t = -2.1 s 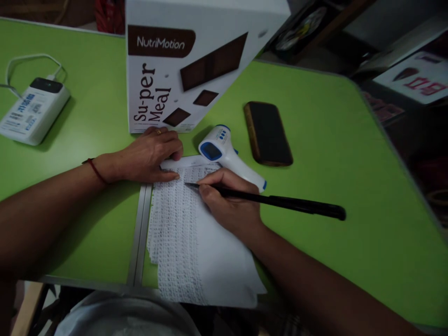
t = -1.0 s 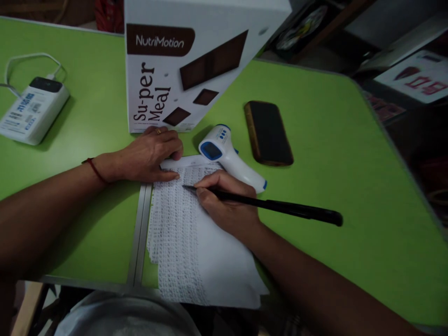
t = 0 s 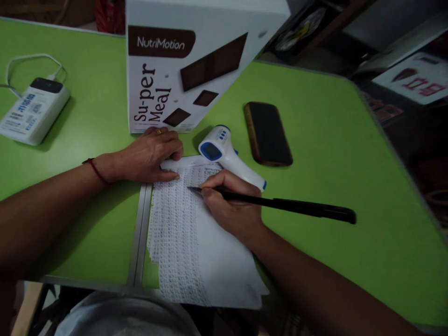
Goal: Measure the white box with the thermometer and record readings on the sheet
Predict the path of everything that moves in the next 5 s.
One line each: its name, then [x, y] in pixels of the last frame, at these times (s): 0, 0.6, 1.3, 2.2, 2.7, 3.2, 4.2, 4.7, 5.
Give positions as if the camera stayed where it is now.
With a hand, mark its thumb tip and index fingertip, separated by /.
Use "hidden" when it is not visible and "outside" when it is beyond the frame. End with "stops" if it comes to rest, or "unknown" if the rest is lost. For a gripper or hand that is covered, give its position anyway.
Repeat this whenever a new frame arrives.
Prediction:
black pen: [270, 203] [276, 197] [194, 223] stops
white and blue infrared thermometer: [228, 156] [228, 156] [221, 150] [242, 152] [264, 154] [264, 153] [260, 155] [224, 158] [221, 154]
white NutriMotion Super Meal box: [193, 63] [193, 63] [193, 63] [213, 99] [218, 110] [218, 109] [219, 110] [207, 71] [193, 70]
left hand: [174, 175]/[174, 162] [175, 175]/[174, 163] [173, 115]/[156, 55] [186, 125]/[155, 98] [184, 144]/[168, 104] [181, 147]/[168, 104] [184, 148]/[170, 104] [178, 123]/[152, 75] [166, 117]/[145, 69]
right hand: [205, 190]/[205, 195] [207, 185]/[207, 189] [205, 176]/[193, 161] unknown

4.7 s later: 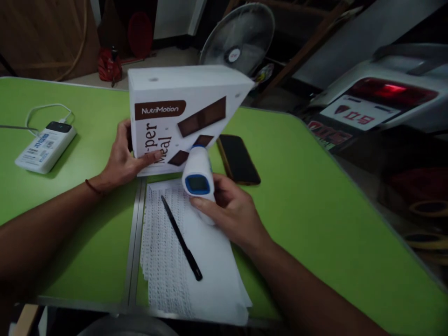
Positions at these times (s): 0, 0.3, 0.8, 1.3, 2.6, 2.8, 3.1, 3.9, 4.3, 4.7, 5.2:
black pen: [181, 239] [181, 239] [181, 239] [198, 211] [229, 216] [230, 217] [228, 220] [231, 219] stops
white NutriMotion Super Meal box: [181, 124] [172, 122] [176, 119] stops
left hand: [163, 158]/[144, 124] [155, 152]/[139, 118] [170, 177]/[171, 165] [165, 192]/[166, 185] [164, 195]/[165, 186] stops
right hand: [188, 196]/[194, 182] [192, 187]/[200, 177] [170, 229]/[173, 217] [184, 208]/[189, 185] [190, 202]/[189, 206] [190, 203]/[190, 208] [184, 206]/[183, 205] [189, 207]/[190, 212] stops

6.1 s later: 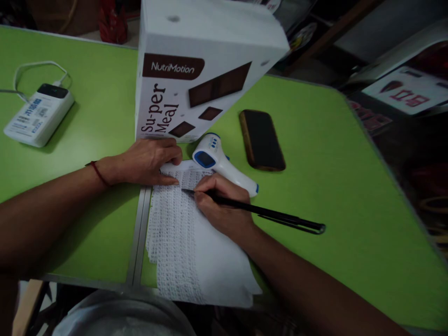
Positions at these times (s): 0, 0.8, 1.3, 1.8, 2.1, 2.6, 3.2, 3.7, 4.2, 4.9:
black pen: [253, 208] [257, 210] [262, 206] [262, 206] [261, 207] [253, 210] [256, 209] [258, 208] [263, 207] [263, 209]

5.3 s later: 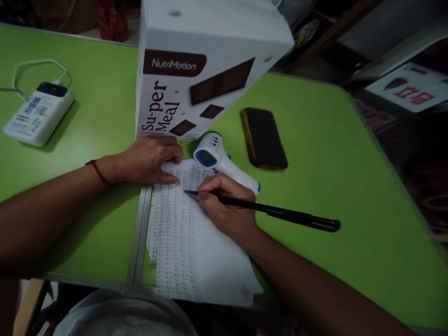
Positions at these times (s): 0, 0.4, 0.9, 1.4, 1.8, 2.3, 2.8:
black pen: [260, 208] [258, 206] [248, 208] [241, 209] [243, 207] [244, 208] [250, 207]
right hand: [201, 192]/[203, 199] [204, 188]/[203, 194] [193, 189]/[193, 196] [189, 189]/[187, 192] [192, 189]/[191, 194] [193, 190]/[192, 195] [197, 188]/[197, 195]

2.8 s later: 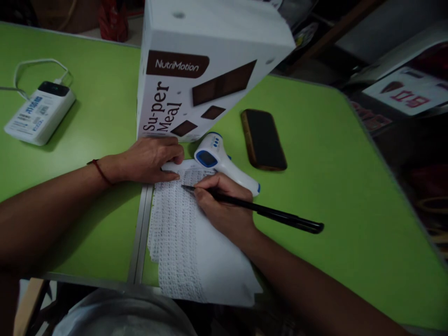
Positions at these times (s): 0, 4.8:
black pen: [251, 207] [190, 220]
white NutriMotion Super Meal box: [202, 75] [200, 85]
left hand: [172, 174]/[175, 165] [174, 128]/[162, 85]
right hand: [199, 189]/[198, 195] [214, 179]/[217, 171]

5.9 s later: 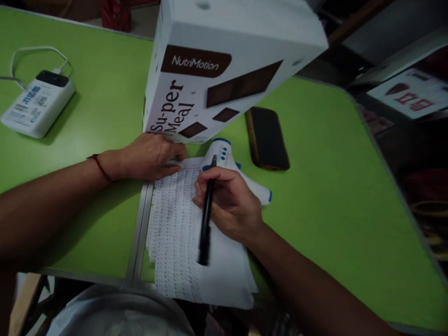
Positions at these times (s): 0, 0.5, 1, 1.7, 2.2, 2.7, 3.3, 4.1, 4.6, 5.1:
black pen: [208, 209] [261, 208] [249, 204] [248, 206] [251, 206] [251, 206] [259, 204] [258, 208] [247, 209] [250, 208]
right hand: [192, 200]/[196, 181] [198, 188]/[198, 185] [194, 187]/[192, 191] [193, 189]/[192, 193] [194, 189]/[194, 193] [196, 188]/[195, 192] [200, 187]/[199, 190] [199, 188]/[199, 193] [191, 189]/[189, 193] [195, 189]/[194, 194]

